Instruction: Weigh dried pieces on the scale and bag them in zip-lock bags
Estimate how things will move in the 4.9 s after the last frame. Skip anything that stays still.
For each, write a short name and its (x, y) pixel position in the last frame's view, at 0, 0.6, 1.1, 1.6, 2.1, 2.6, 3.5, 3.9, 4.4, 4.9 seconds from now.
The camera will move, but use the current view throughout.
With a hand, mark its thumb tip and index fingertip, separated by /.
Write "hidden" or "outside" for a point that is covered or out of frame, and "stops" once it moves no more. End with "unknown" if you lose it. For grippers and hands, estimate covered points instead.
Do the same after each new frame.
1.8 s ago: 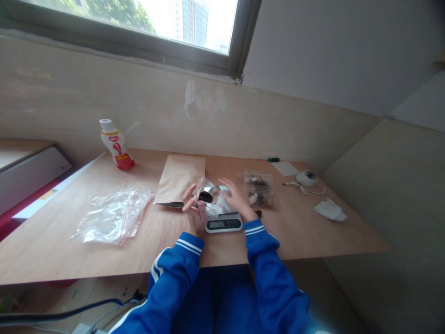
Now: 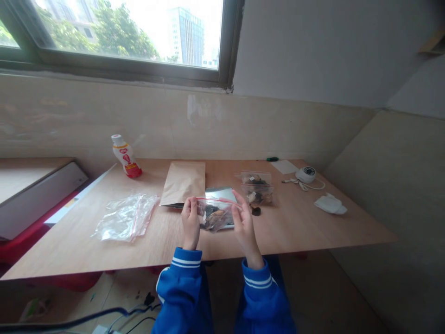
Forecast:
clear zip-lock bag of dried pieces: (215, 214) (215, 220) (220, 226) (221, 225) (224, 223) (225, 221) (225, 222) stops
left hand: (193, 197)/(199, 205) (206, 207)/(210, 207) (197, 210)/(201, 212) (198, 214)/(197, 214) (199, 215)/(197, 216) (199, 211)/(199, 214) (206, 212)/(205, 213) (206, 212)/(204, 213) (204, 215)/(202, 216) (208, 217)/(207, 215)
right hand: (233, 206)/(230, 193) (228, 221)/(221, 215) (244, 210)/(241, 210) (249, 213)/(245, 212) (251, 213)/(246, 213) (250, 210)/(246, 210) (246, 211)/(243, 212) (246, 210)/(243, 211) (239, 211)/(235, 212) (243, 211)/(240, 214)

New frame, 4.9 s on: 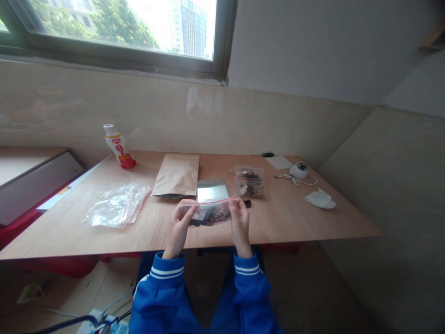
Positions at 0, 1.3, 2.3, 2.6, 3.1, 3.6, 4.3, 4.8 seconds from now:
left hand: (195, 206)/(196, 204) (194, 207)/(193, 207) (200, 208)/(200, 207) (205, 210)/(206, 209) stops
right hand: (230, 201)/(227, 204) (219, 205)/(217, 205) (216, 206)/(215, 207) (211, 208)/(208, 207) (212, 209)/(212, 211) (211, 209)/(211, 208) (213, 208)/(213, 211) (209, 211)/(206, 211)

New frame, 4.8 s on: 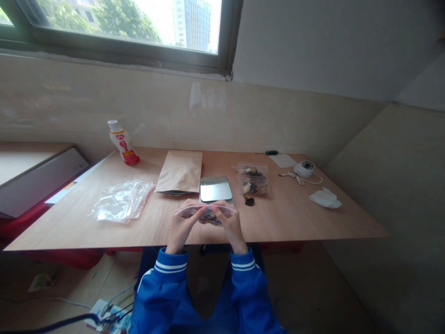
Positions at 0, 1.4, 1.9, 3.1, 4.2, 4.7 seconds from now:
clear zip-lock bag of dried pieces: (208, 215) (253, 186) (257, 181) stops
left hand: (206, 209)/(207, 208) (183, 197)/(192, 202) (182, 199)/(190, 204) (169, 196)/(171, 182) (171, 183)/(173, 178) (177, 185)/(178, 181)
right hand: (212, 207)/(210, 207) (274, 173)/(268, 175) (257, 184)/(263, 177) (226, 194)/(223, 186) unknown

